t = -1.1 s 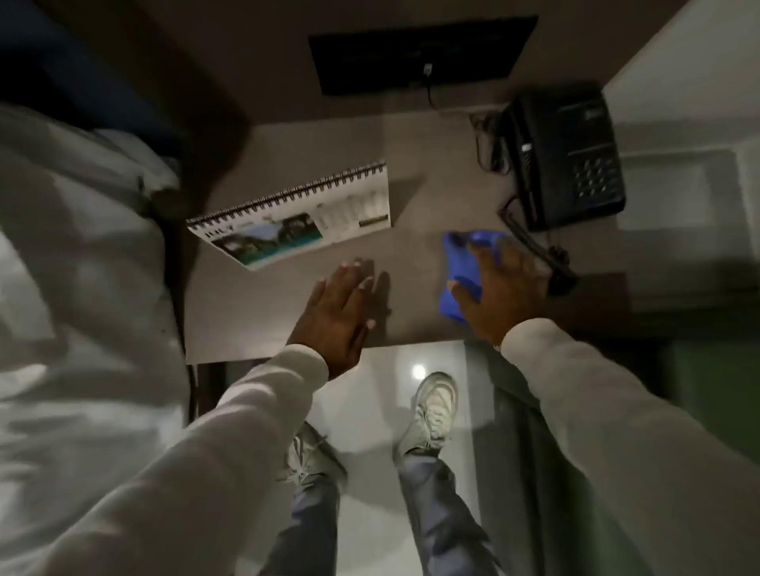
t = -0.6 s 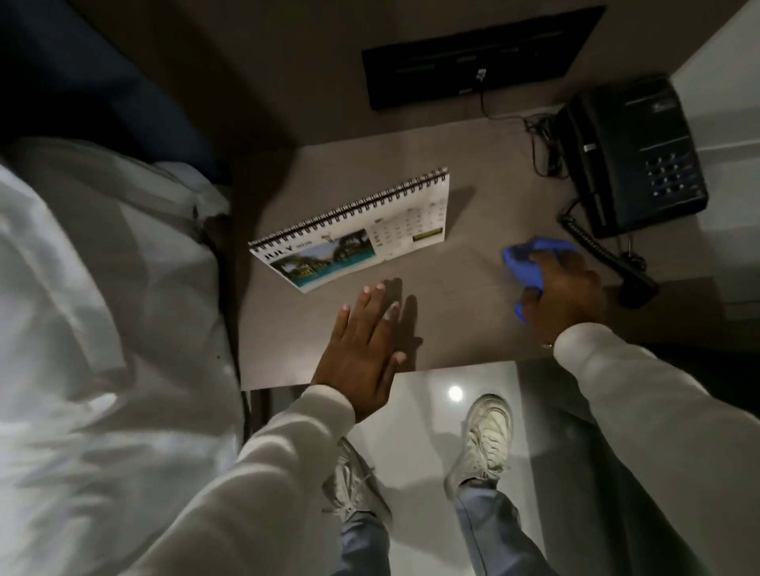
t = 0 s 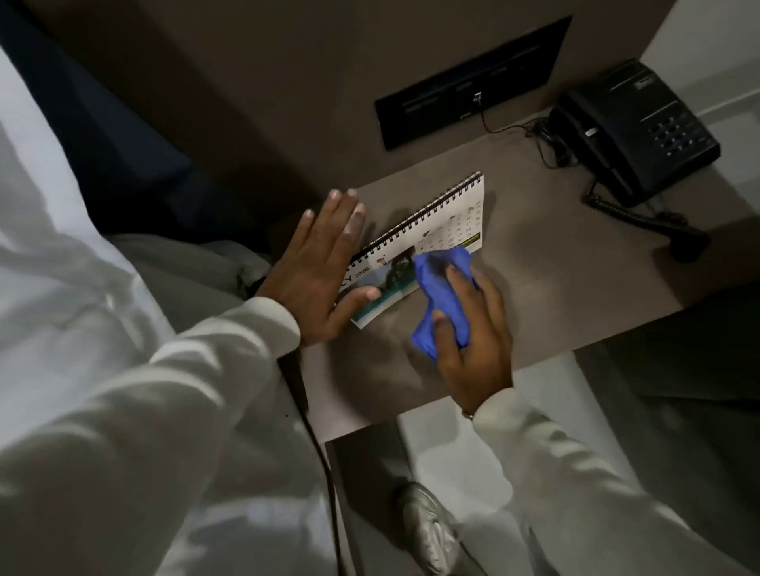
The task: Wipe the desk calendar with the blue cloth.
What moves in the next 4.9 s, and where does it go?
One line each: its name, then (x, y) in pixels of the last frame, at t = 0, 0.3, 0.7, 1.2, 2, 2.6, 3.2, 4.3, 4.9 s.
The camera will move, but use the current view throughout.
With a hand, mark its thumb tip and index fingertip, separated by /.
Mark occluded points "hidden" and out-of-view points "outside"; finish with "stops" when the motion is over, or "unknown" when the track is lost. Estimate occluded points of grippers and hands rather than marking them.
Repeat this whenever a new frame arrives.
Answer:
blue cloth: (441, 297) (401, 295) (405, 277) (422, 272) (455, 231) (463, 243) (464, 241) (349, 348) (567, 242)
left hand: (379, 286)/(359, 210) (382, 301)/(377, 215) (383, 304)/(380, 215) (383, 310)/(385, 218) (422, 278)/(432, 194) (421, 278)/(431, 197) (421, 277)/(427, 204) (416, 280)/(425, 206) (405, 252)/(410, 198)
right hand: (442, 308)/(452, 264) (396, 308)/(406, 271) (392, 292)/(418, 262) (415, 278)/(441, 247) (451, 232)/(479, 218) (468, 240)/(485, 226) (471, 239)/(490, 224) (366, 346)/(374, 310) (562, 275)/(559, 241)

